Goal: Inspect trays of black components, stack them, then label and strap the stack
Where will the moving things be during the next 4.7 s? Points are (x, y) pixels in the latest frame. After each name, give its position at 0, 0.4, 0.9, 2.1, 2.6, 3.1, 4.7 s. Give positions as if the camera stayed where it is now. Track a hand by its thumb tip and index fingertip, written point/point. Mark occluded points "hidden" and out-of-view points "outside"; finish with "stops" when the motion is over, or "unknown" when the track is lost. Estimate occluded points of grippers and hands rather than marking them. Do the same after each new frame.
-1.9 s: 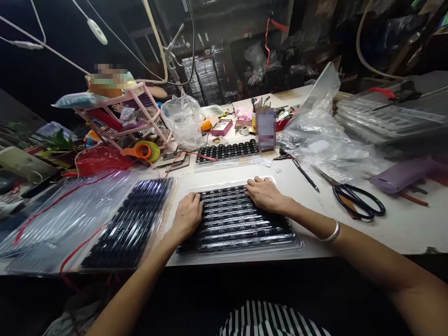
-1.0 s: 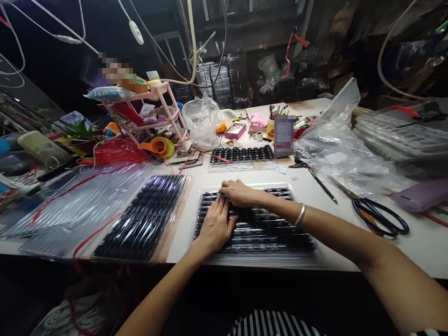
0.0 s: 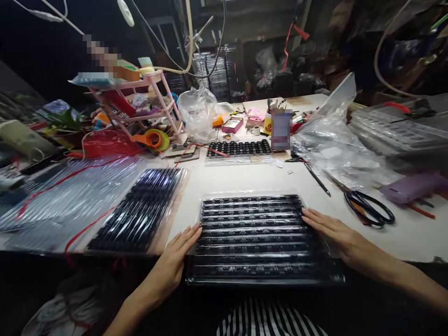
tray of black components: (258, 238) (261, 247) (254, 191) (253, 211) stops
clear ribbed plastic lid: hidden hidden (253, 190) (244, 179) (113, 204) hidden hidden
left hand: (184, 252)/(203, 229) (193, 253)/(202, 235) (194, 173)/(197, 179) (183, 213)/(176, 197) (101, 257)/(74, 252) unknown
right hand: (327, 237)/(302, 218) (329, 257)/(310, 231) (307, 175)/(308, 186) (310, 194)/(303, 178) (221, 237)/(217, 232) (199, 233)/(200, 237) (216, 283)/(219, 235)

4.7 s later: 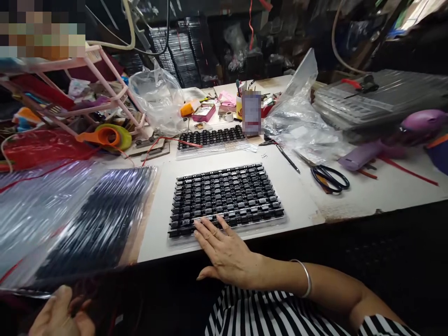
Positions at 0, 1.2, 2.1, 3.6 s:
right hand: (195, 281)/(195, 233) (285, 183)/(281, 178) (270, 175)/(270, 168) (248, 177)/(241, 168)

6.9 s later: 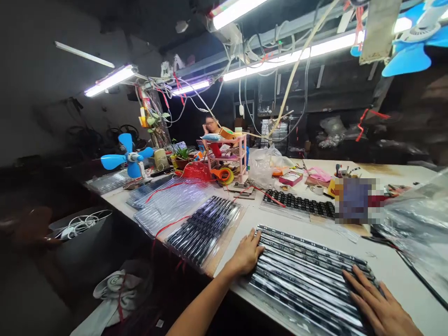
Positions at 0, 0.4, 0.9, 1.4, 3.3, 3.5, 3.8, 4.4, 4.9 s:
tray of black components: (308, 280) (313, 296) outside hidden hidden hidden hidden hidden hidden
clear ribbed plastic lid: (308, 278) (312, 294) outside hidden hidden hidden hidden hidden hidden
tray of black components: (204, 230) (204, 230) (204, 230) (204, 230) (204, 230) (204, 230) (204, 230) (205, 233) (185, 257)
left hand: (264, 246)/(260, 231) (268, 244)/(269, 238) unknown
right hand: (354, 294)/(341, 273) outside/(386, 328) unknown

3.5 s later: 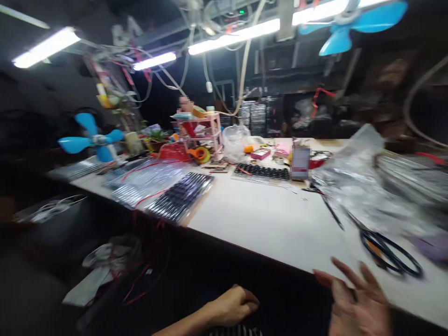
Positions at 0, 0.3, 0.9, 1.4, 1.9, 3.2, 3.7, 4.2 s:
tray of black components: (181, 195) (181, 195) (180, 202) (162, 220) (147, 238) (255, 217) stops
red plastic strap: (145, 199) (145, 199) (145, 199) (145, 199) (145, 199) hidden (143, 289) (133, 272)
left hand: (256, 308)/(262, 307) (180, 249)/(187, 249) (156, 221)/(152, 218) (135, 233)/(137, 233) (104, 260)/(112, 252) unknown
right hand: (340, 285)/(364, 268) (238, 242)/(236, 225) (207, 188)/(206, 185) (197, 189)/(200, 191) (178, 199)/(184, 197) unknown

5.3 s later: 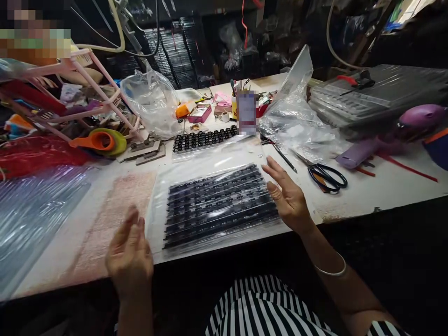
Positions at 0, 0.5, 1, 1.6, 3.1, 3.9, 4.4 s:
tray of black components: (218, 205) (218, 205) (218, 205) (223, 204) (219, 203) (236, 235) (233, 229)
clear ribbed plastic lid: (210, 201) (153, 216) (102, 229) stops
right hand: (267, 186)/(260, 167) (258, 231)/(253, 206) (264, 218)/(265, 192) (274, 199)/(272, 185) (269, 201)/(271, 187) (305, 230)/(300, 214) (290, 193)/(280, 192)

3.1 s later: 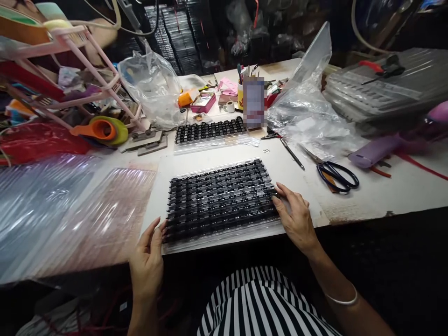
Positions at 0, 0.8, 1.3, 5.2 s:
tray of black components: (221, 200) (237, 234) (234, 228) (222, 215)
left hand: (161, 229)/(160, 218) (146, 268)/(151, 251) (146, 226)/(168, 213) (153, 232)/(154, 208)
right hand: (274, 200)/(276, 185) (310, 232)/(306, 214) (297, 192)/(286, 191) (278, 193)/(270, 183)

